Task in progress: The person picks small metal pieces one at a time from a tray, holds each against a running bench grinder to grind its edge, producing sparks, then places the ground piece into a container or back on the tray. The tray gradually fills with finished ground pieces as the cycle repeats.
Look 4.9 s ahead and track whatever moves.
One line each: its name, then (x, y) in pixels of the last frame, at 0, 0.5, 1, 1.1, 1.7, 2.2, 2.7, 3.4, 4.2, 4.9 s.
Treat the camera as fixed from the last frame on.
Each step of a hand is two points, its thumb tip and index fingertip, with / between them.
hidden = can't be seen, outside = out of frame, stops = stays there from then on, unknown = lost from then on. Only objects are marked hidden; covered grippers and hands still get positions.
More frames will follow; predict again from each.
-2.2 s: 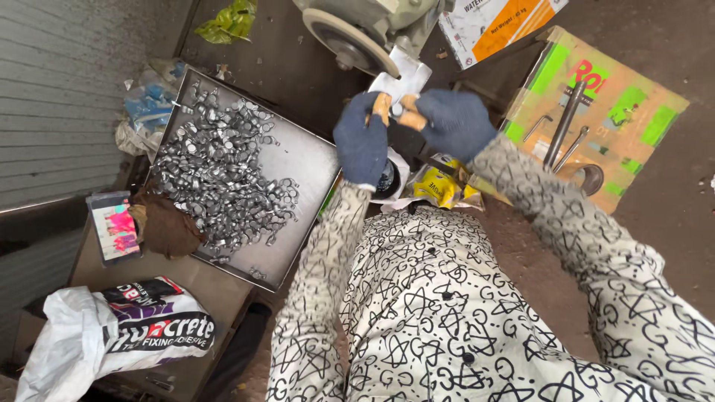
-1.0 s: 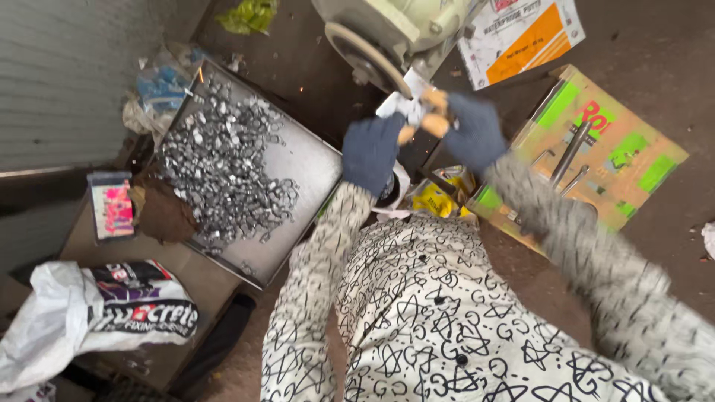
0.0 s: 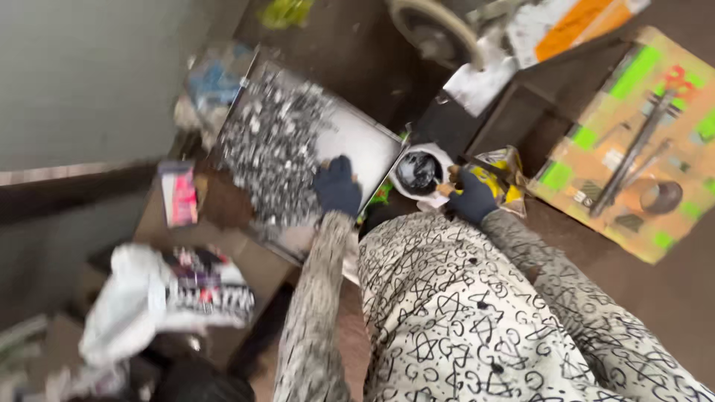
left hand: (359, 177)/(345, 151) (384, 183)/(376, 175) (373, 299)/(368, 285) (372, 307)/(360, 291) (440, 178)/(450, 160) (484, 93)/(483, 61) (475, 92)/(476, 67) (311, 118)/(309, 98) (459, 91)/(460, 77) (447, 137)/(439, 111)
right hand: (433, 183)/(446, 160) (411, 206)/(398, 181) (395, 266)/(374, 252) (396, 269)/(371, 258) (456, 191)/(446, 169) (501, 95)/(519, 77) (513, 74)/(500, 52) (453, 174)/(439, 172) (496, 93)/(513, 75) (498, 150)/(479, 150)

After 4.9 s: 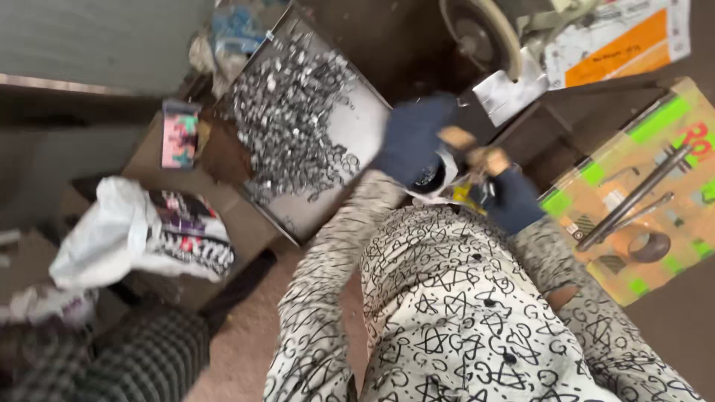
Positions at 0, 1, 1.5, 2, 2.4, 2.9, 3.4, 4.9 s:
small shiny metal ring: hidden hidden hidden hidden (455, 130) (517, 89) (513, 86) hidden
left hand: (456, 133)/(454, 106) (496, 92)/(485, 80) (491, 102)/(502, 73) (368, 145)/(367, 114) (462, 142)/(460, 124) (482, 93)/(480, 82) (493, 100)/(499, 78) (487, 94)/(488, 82)
right hand: (499, 157)/(482, 155) (511, 104)/(530, 89) (540, 93)/(523, 66) (461, 186)/(449, 184) (459, 164)/(470, 150) (517, 102)/(535, 89) (524, 100)/(525, 72) (516, 103)/(531, 90)

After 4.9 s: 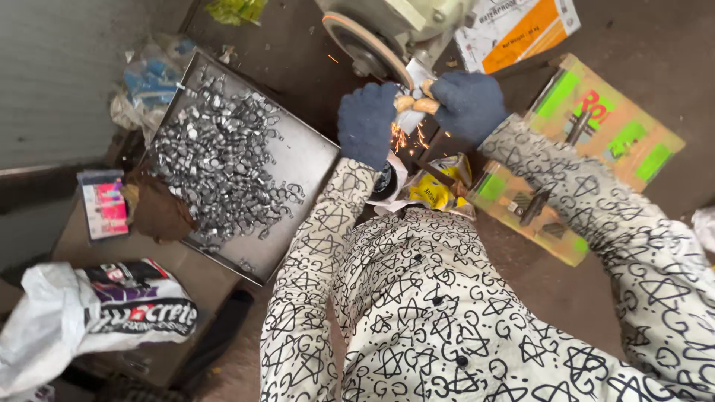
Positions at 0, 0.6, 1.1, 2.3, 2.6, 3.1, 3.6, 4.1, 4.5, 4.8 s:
small shiny metal ring: hidden hidden (353, 180) (416, 95) hidden hidden hidden hidden hidden hidden
left hand: (394, 103)/(391, 92) (415, 180)/(398, 137) (346, 166)/(336, 148) (404, 115)/(405, 96) (366, 197)/(351, 171) (376, 178)/(375, 149) (403, 103)/(389, 95) (391, 106)/(390, 92) (402, 127)/(402, 92) (432, 140)/(428, 129)
right hand: (418, 107)/(427, 94) (440, 141)/(424, 144) (361, 194)/(363, 170) (430, 97)/(421, 75) (411, 179)/(402, 185) (387, 194)/(378, 164) (420, 110)/(431, 96) (420, 111)/(430, 93) (442, 95)/(426, 78) (449, 109)/(446, 97)

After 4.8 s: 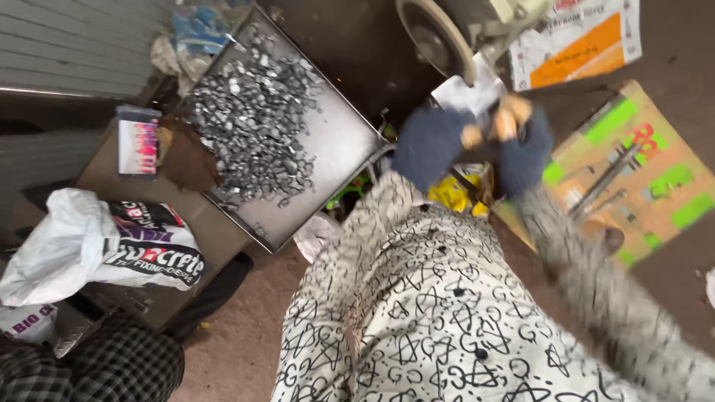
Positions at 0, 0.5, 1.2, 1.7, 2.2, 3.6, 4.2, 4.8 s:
small shiny metal ring: hidden hidden (469, 93) (465, 93) (462, 108) hidden hidden hidden
left hand: (476, 141)/(475, 129) (335, 162)/(334, 145) (447, 104)/(448, 78) (444, 107)/(453, 81) (456, 97)/(450, 89) (387, 117)/(375, 101) (341, 132)/(344, 113) (448, 103)/(451, 77)
right hand: (503, 112)/(502, 100) (395, 189)/(406, 164) (472, 113)/(487, 98) (473, 110)/(482, 97) (463, 125)/(472, 105) (482, 156)/(450, 156) (458, 195)/(429, 169) (473, 112)/(487, 94)

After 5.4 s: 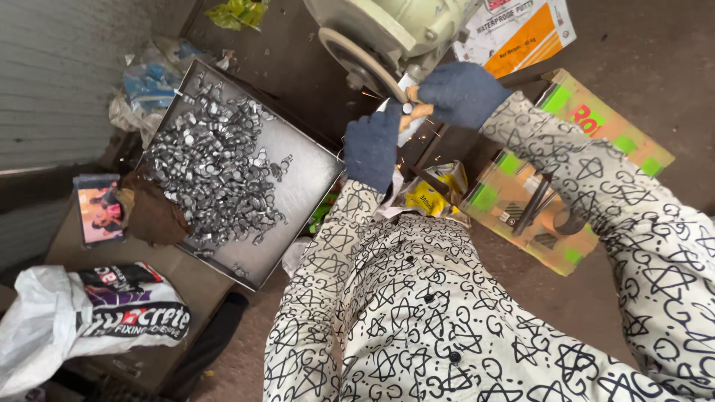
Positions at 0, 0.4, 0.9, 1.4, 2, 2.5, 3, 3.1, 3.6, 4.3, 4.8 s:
small shiny metal ring: hidden hidden (356, 178) (410, 107) (406, 112) hidden hidden hidden hidden hidden hidden
small shiny metal ring: hidden hidden hidden hidden hidden hidden (395, 128) (403, 113) (408, 108) hidden hidden
left hand: (389, 128)/(391, 101) (397, 165)/(390, 136) (347, 171)/(337, 150) (395, 113)/(380, 109) (397, 126)/(399, 113) (280, 161)/(271, 148) (387, 133)/(387, 107) (389, 125)/(389, 101) (394, 114)/(383, 100) (325, 133)/(318, 108) (290, 146)/(281, 121)
right hand: (422, 114)/(413, 93) (428, 144)/(415, 144) (362, 197)/(366, 181) (408, 124)/(421, 109) (416, 119)/(416, 100) (371, 210)/(378, 192) (398, 147)/(407, 125) (403, 131)/(415, 111) (409, 125)/(420, 108) (424, 164)/(400, 174) (419, 215)/(372, 198)

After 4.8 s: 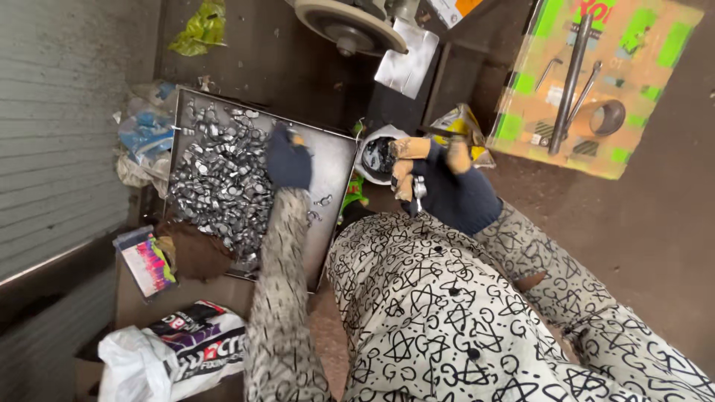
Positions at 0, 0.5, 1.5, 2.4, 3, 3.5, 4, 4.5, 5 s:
small shiny metal ring: hidden (410, 92) (402, 53) (441, 178) (404, 55) hidden hidden hidden hidden
small shiny metal ring: hidden hidden hidden hidden hidden hidden hidden (417, 118) (408, 52)
left hand: (299, 136)/(282, 114) (404, 104)/(390, 78) (389, 74)/(385, 56) (411, 196)/(426, 171) (383, 79)/(378, 62) (399, 91)/(397, 82) (440, 182)/(445, 151) (410, 128)/(408, 111) (386, 67)/(380, 56)
right hand: (460, 147)/(404, 150) (419, 111)/(424, 94) (414, 58)/(405, 37) (452, 188)/(444, 159) (409, 68)/(417, 47) (437, 61)/(436, 34) (477, 150)/(463, 95) (433, 142)/(430, 109) (411, 69)/(422, 48)

